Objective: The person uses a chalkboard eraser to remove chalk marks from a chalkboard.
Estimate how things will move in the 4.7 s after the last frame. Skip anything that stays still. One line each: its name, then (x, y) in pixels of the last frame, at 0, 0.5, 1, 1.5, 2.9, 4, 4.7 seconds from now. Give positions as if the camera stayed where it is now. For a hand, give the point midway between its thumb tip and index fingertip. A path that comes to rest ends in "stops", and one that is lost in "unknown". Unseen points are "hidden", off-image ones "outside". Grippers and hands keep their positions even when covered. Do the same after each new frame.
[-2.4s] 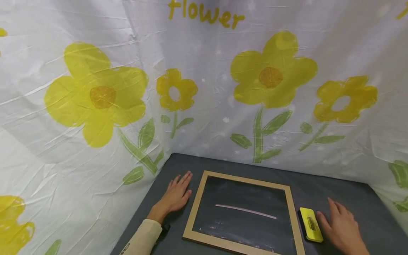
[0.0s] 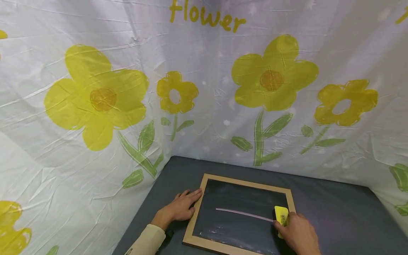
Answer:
yellow chalkboard eraser: (282, 222) (273, 219) (256, 214) (237, 210) (215, 206) (243, 210) (278, 218)
right hand: (277, 223) (268, 217) (252, 210) (233, 206) (210, 201) (238, 206) (272, 217)

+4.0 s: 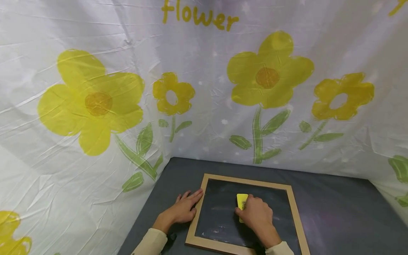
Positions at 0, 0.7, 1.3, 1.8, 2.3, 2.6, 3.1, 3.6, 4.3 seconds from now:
yellow chalkboard eraser: (244, 208) (279, 216) (287, 218) (286, 217) (273, 215) (262, 212) (245, 209) (232, 208) (220, 207)
right hand: (239, 205) (273, 215) (281, 218) (279, 218) (268, 214) (257, 210) (241, 205) (228, 204) (215, 203)

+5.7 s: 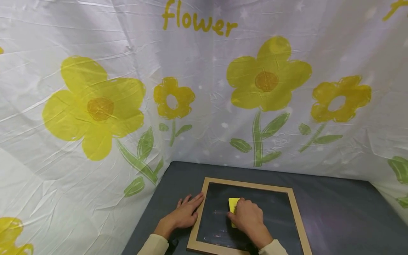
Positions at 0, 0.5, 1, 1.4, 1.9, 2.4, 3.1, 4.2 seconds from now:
yellow chalkboard eraser: (235, 212) (245, 214) (257, 215) (267, 216) (278, 218) (288, 220) (288, 220) (262, 216)
right hand: (230, 210) (241, 211) (253, 213) (263, 214) (273, 216) (281, 219) (282, 221) (257, 215)

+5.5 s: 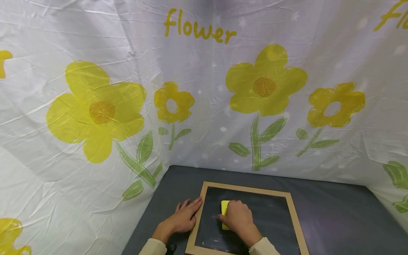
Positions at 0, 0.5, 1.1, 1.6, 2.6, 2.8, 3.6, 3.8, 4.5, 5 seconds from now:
yellow chalkboard eraser: (227, 215) (218, 215) (220, 216) (231, 216) (252, 218) (256, 219) (277, 222) (285, 223) (286, 224) (278, 222)
right hand: (221, 213) (212, 213) (215, 214) (226, 215) (247, 217) (251, 218) (271, 222) (278, 223) (280, 224) (271, 223)

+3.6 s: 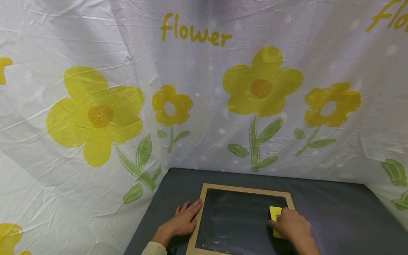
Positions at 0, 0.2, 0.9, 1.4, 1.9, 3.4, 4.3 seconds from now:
yellow chalkboard eraser: (277, 222) (284, 223) (286, 224) (278, 222) (268, 221) (244, 218) (234, 217)
right hand: (271, 222) (278, 223) (280, 224) (271, 223) (262, 221) (237, 218) (227, 217)

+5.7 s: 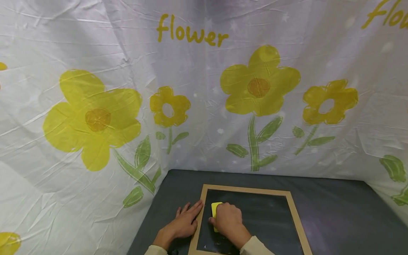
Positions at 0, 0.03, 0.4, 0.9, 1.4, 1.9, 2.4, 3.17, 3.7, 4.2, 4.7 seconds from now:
yellow chalkboard eraser: (218, 217) (218, 217) (219, 217) (226, 218) (238, 218) (246, 218) (259, 219) (279, 222) (288, 223) stops
right hand: (212, 216) (212, 216) (213, 217) (222, 217) (232, 217) (241, 217) (253, 218) (273, 220) (282, 222) stops

